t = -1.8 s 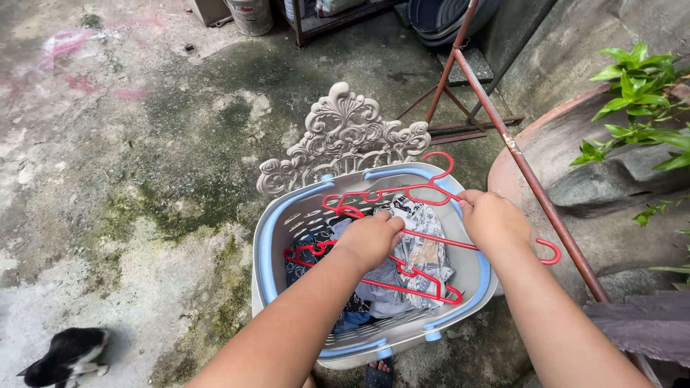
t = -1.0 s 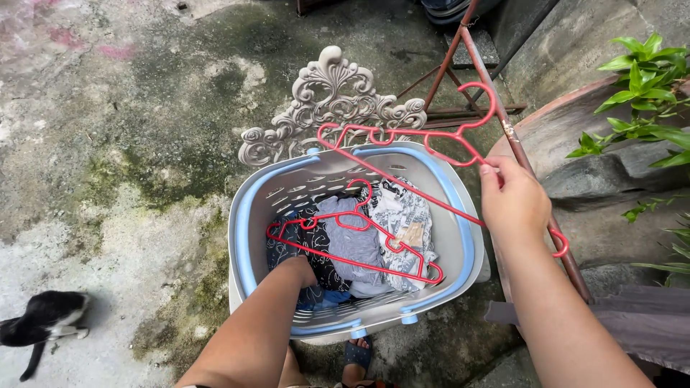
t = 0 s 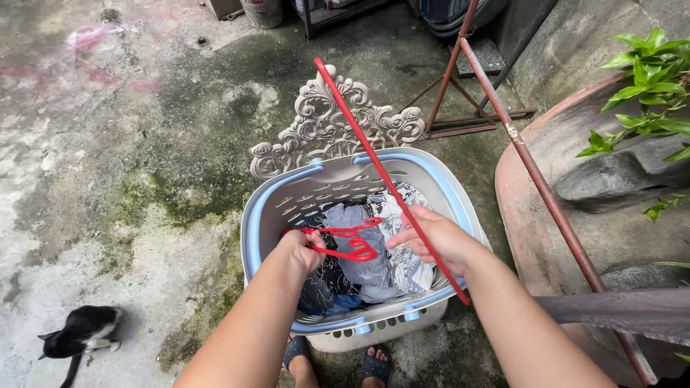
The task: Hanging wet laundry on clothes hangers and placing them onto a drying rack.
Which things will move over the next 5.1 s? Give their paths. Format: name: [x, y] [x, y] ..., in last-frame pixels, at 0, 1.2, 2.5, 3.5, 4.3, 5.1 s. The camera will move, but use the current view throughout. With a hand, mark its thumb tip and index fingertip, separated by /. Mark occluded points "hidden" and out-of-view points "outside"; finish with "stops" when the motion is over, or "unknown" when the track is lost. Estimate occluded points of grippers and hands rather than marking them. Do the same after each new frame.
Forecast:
red plastic hanger: [390, 181] [352, 144] [433, 155] [446, 143] [512, 16] outside
red plastic hanger: [340, 239] [261, 168] [244, 215] outside stops
gray and white printed shirt: [408, 248] [408, 248] [408, 248] [404, 239] [384, 211] [378, 176]
left hand: [311, 236]/[316, 230] [271, 142]/[254, 134] [335, 209]/[328, 205] [412, 164]/[424, 162] [344, 75]/[319, 58] outside
right hand: [405, 220]/[401, 221] [392, 174]/[387, 179] [457, 196]/[447, 200] [447, 197]/[449, 184] [481, 98]/[484, 96] [386, 173]/[385, 156]

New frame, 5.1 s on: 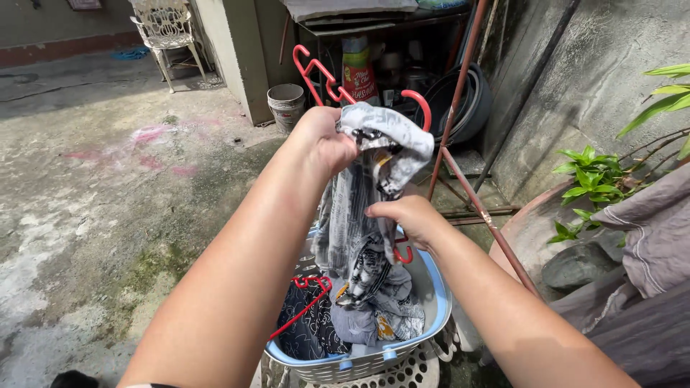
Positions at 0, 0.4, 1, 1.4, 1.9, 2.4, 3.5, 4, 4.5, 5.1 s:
red plastic hanger: [350, 102] [421, 111] [362, 124] [466, 97] [374, 136] [368, 184] [379, 190] [395, 129] [527, 62] hidden
gray and white printed shirt: [361, 205] [353, 207] [381, 225] [348, 253] [362, 229] [346, 254] [314, 279] [342, 253] [425, 259] outside
left hand: [348, 110]/[367, 104] [294, 104]/[315, 123] [385, 231]/[392, 218] [363, 184]/[354, 185] [341, 80]/[349, 95] [260, 146]/[263, 154] [351, 178]/[328, 174] [332, 112]/[306, 118] [438, 25]/[399, 13] outside
right hand: [370, 211]/[371, 202] [433, 162]/[434, 170] [390, 170]/[399, 179] [457, 149]/[444, 152] [386, 199]/[379, 197] [413, 200]/[417, 195] [457, 146]/[457, 107] [510, 182]/[508, 167] [667, 135]/[635, 150] unknown

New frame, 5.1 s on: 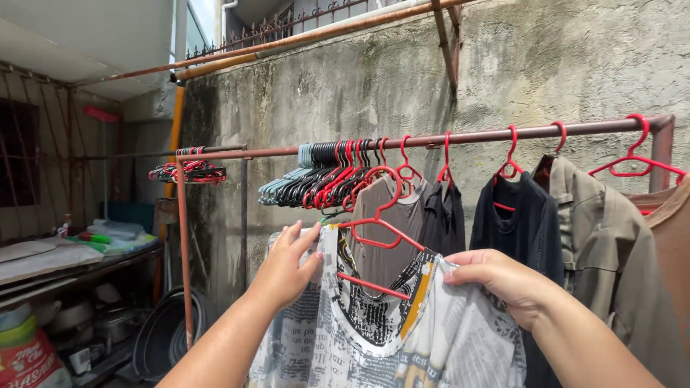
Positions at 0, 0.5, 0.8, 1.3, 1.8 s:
red plastic hanger: [377, 246] [444, 224] [446, 223] [516, 232] [500, 163]
gray and white printed shirt: [383, 334] [457, 315] [466, 313] [549, 334] [536, 283]
gray sleeveless top on hanger: [386, 221] [399, 199] [407, 191] [517, 246] hidden
dark gray garment on hanger: [442, 221] [442, 221] [442, 221] [530, 213] hidden
black shirt on hanger: [517, 226] [517, 226] [517, 226] [531, 217] hidden
left hand: [319, 256]/[317, 224] [379, 198]/[374, 181] [403, 198]/[403, 200] [544, 196]/[544, 202] [437, 142]/[454, 138]
right hand: [445, 274]/[431, 276] [523, 249]/[504, 255] [531, 248]/[513, 254] [608, 257]/[591, 261] [535, 168]/[551, 171]

